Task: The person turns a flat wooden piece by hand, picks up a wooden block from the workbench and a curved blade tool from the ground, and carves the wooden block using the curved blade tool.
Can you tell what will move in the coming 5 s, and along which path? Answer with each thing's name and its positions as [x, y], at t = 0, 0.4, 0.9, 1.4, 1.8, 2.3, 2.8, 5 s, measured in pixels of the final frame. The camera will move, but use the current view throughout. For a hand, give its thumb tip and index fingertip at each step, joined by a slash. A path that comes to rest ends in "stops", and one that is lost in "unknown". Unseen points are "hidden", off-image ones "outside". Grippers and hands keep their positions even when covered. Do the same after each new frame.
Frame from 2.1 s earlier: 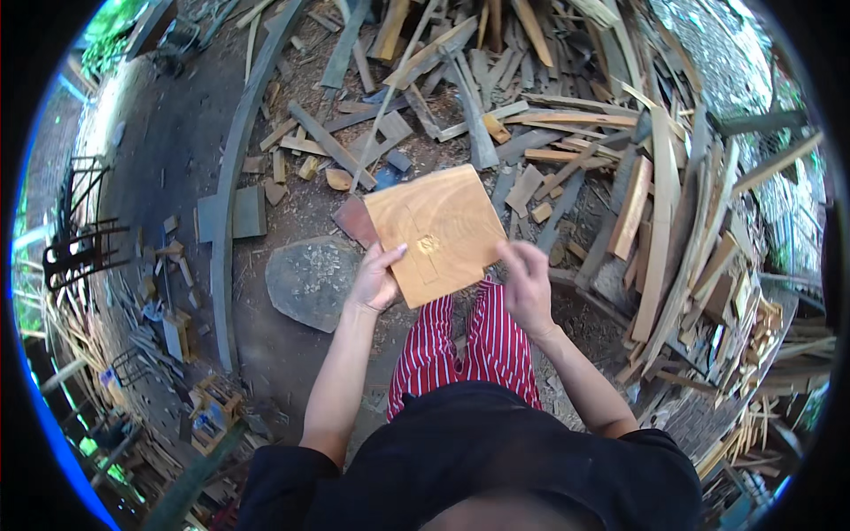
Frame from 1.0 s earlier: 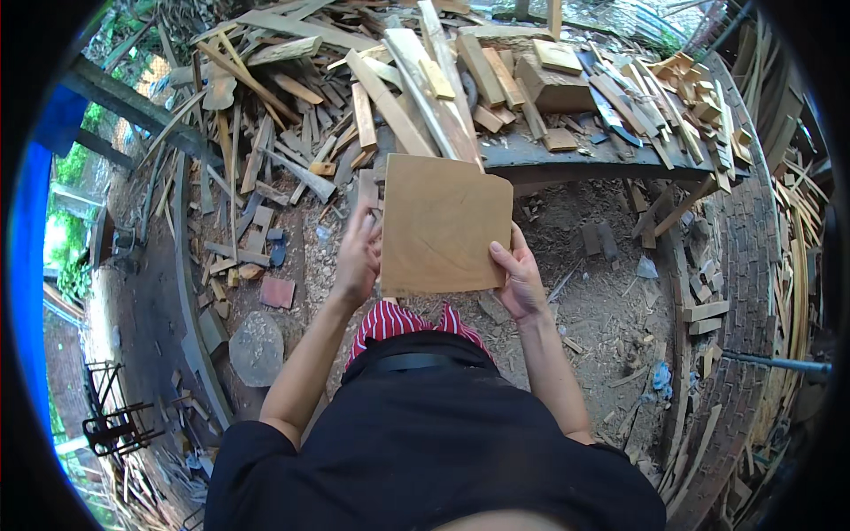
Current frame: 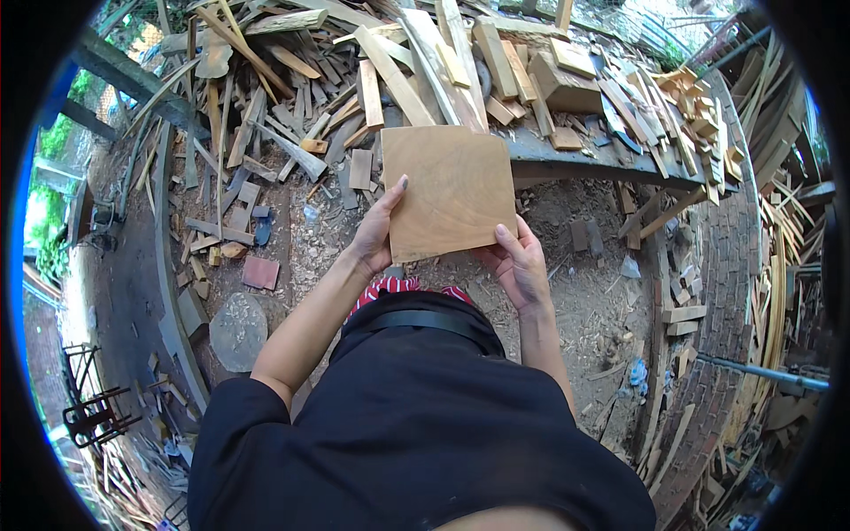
flat square wooden piece: [448, 191] [441, 199] [450, 209] [450, 205] [424, 192] [411, 196] [434, 227] [422, 199]
left hand: [403, 178]/[426, 183] [388, 168]/[407, 179] [387, 145]/[409, 163] [370, 145]/[399, 160] [322, 147]/[354, 153] [338, 163]/[356, 167] [411, 191]/[418, 188] [430, 204]/[427, 202]
right hand: [501, 225]/[494, 209] [491, 177]/[501, 164] [487, 152]/[487, 155] [444, 171]/[469, 153] [400, 198]/[441, 156] [401, 180]/[429, 133] [464, 141]/[467, 141] [515, 210]/[524, 179]

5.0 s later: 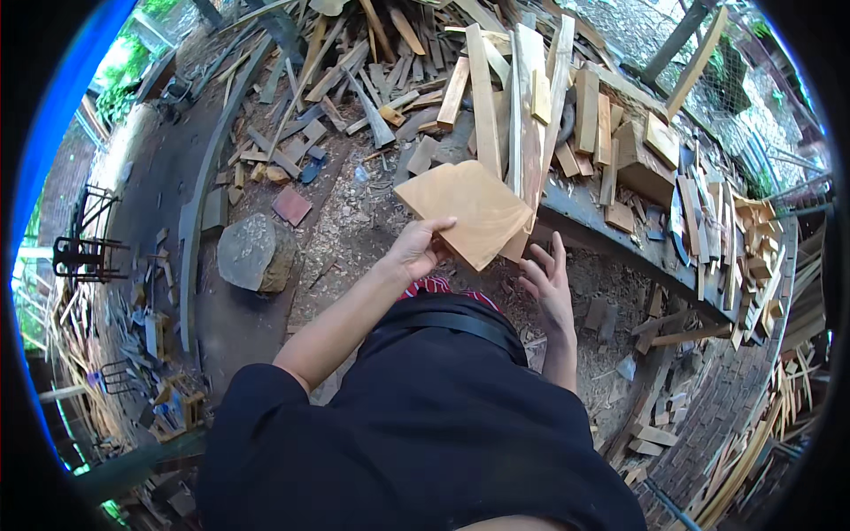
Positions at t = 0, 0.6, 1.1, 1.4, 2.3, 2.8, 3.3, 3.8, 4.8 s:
flat square wooden piece: [467, 210] [483, 225] [448, 201] [431, 227] [397, 89] stops
left hand: [451, 219]/[452, 215] [425, 217]/[434, 213] [354, 187]/[363, 181] [341, 196]/[350, 192] [337, 188]/[346, 185] [335, 164]/[345, 162] [373, 202]/[383, 200] [424, 227]/[434, 226] [548, 203]/[552, 205]
right hand: [529, 261]/[555, 236] [513, 231]/[508, 224] [422, 179]/[428, 176] [404, 183]/[406, 188] [431, 188]/[426, 189] [414, 188]/[412, 188] [466, 244]/[463, 241] [514, 304]/[513, 299] [598, 284]/[597, 279]

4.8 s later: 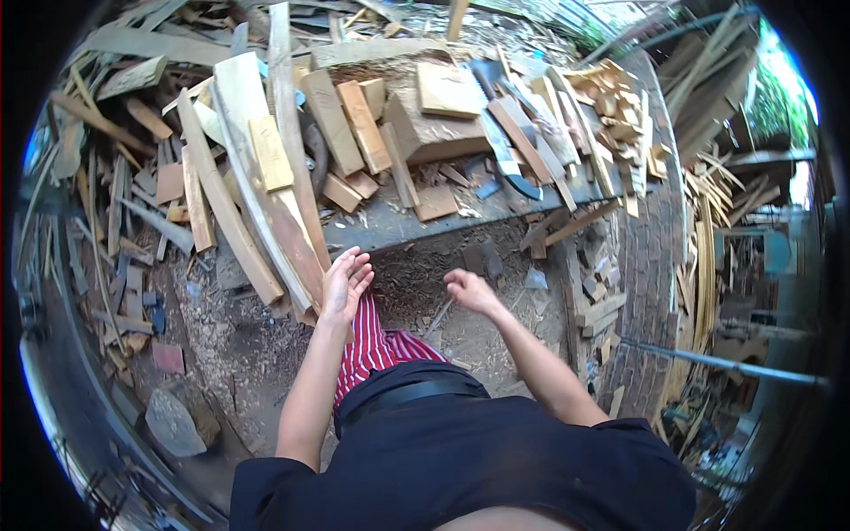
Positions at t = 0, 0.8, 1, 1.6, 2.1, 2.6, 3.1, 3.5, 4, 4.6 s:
reddish wooden block: [572, 122] [572, 122] [572, 122] [572, 122] [564, 117] [581, 107] [612, 103] [595, 112] [568, 96] [452, 90]
left hand: [349, 256]/[356, 248] [329, 244]/[332, 240] [369, 230]/[364, 226] [440, 200]/[433, 199] [465, 205]/[456, 203] [471, 191]/[463, 189] [510, 130]/[503, 135] [527, 98]/[508, 95] [521, 126]/[488, 88] [433, 121]/[406, 122]
right hand: [451, 285]/[448, 276] [507, 205]/[505, 200] [524, 175]/[523, 169] [544, 158]/[547, 161] [556, 150]/[566, 154] [571, 136]/[579, 140] [608, 143]/[606, 149] [587, 146]/[574, 148] [540, 155]/[530, 156] [535, 158]/[526, 157]

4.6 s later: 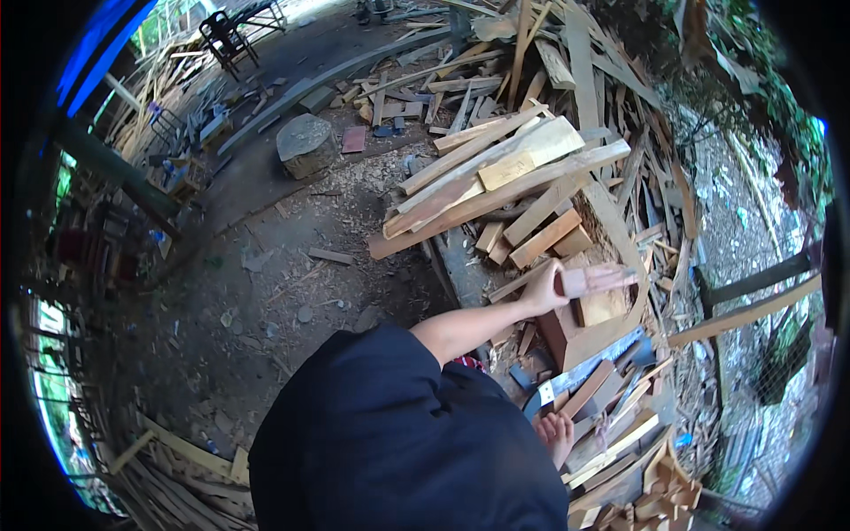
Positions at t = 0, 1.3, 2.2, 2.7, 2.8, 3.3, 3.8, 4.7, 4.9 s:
left hand: [570, 297]/[562, 271] [570, 309]/[564, 309] [356, 287]/[361, 284] [284, 310]/[289, 312] [280, 314]/[285, 315] [273, 306]/[277, 307] [192, 262]/[192, 261] [179, 165]/[181, 168] [189, 147]/[192, 149]
right hand: [563, 418]/[562, 413] [555, 399]/[553, 394] [416, 288]/[415, 285] [352, 232]/[353, 233] [346, 221]/[348, 223] [257, 185]/[260, 187] [283, 167]/[288, 170] [216, 111]/[220, 111] [219, 116]/[221, 120]

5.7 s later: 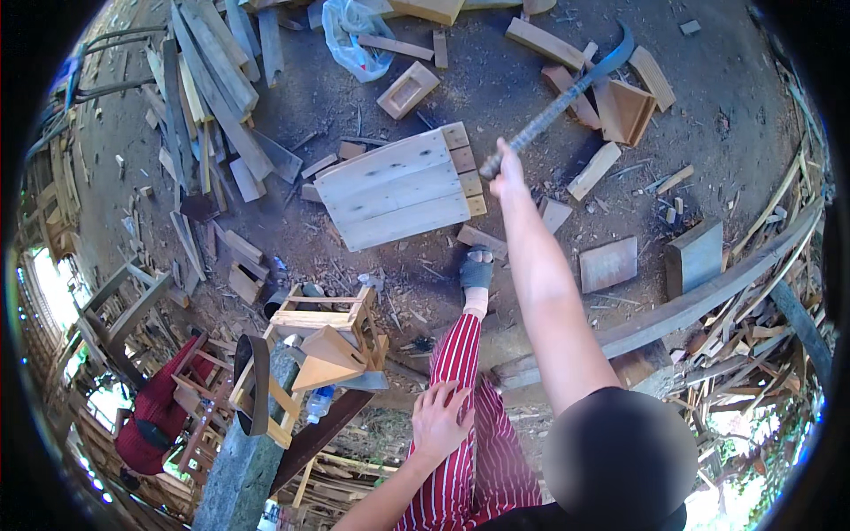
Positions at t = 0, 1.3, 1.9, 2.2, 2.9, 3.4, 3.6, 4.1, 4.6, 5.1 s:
long-handled curved blade tool: [567, 98] outside outside outside [534, 509] [555, 503] [557, 502] [584, 503] [612, 510] [636, 509]
left hand: [467, 411]/[462, 389] [564, 508]/[561, 507] outside/[568, 528] outside/[550, 526] outside/[582, 529] outside outside [616, 525]/[614, 522] [644, 481]/[643, 472] [651, 495]/[654, 492]
right hand: [488, 142]/[490, 150] [511, 522]/[521, 516] outside/[548, 525] [541, 524]/[534, 524] [515, 481]/[511, 483] [531, 484]/[528, 482] [541, 482]/[536, 481] [567, 489]/[562, 488] [596, 499]/[593, 497] [619, 497]/[618, 496]

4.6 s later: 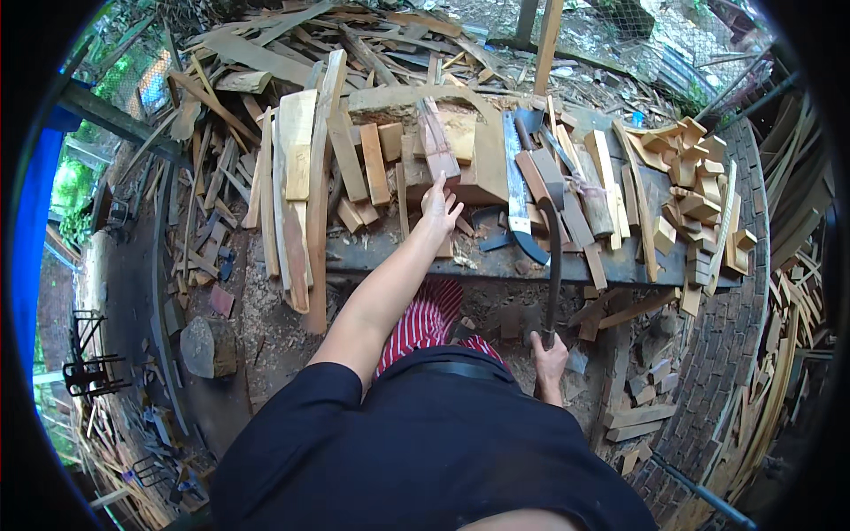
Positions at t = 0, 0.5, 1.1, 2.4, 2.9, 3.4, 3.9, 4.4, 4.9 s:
reddish wooden block: [437, 141] [392, 140] [425, 128] [423, 115] stops
long-handled curved blade tool: [554, 281] [507, 187] [450, 123] [445, 100] [438, 96] [445, 76] [445, 82] [447, 87] [458, 84]
left hand: [443, 172]/[441, 185] [385, 152]/[367, 153] [415, 133]/[384, 127] [408, 123]/[374, 115] [394, 119]/[364, 113] [391, 115]/[366, 107] [399, 115]/[379, 106] [389, 117]/[371, 112] [387, 117]/[371, 111]
right hand: [535, 334]/[542, 335] [510, 251]/[521, 254] [477, 162]/[477, 128] [481, 147]/[475, 117] [482, 150]/[476, 117] [487, 136]/[482, 98] [489, 142]/[481, 110] [496, 146]/[486, 112] [503, 148]/[496, 118]

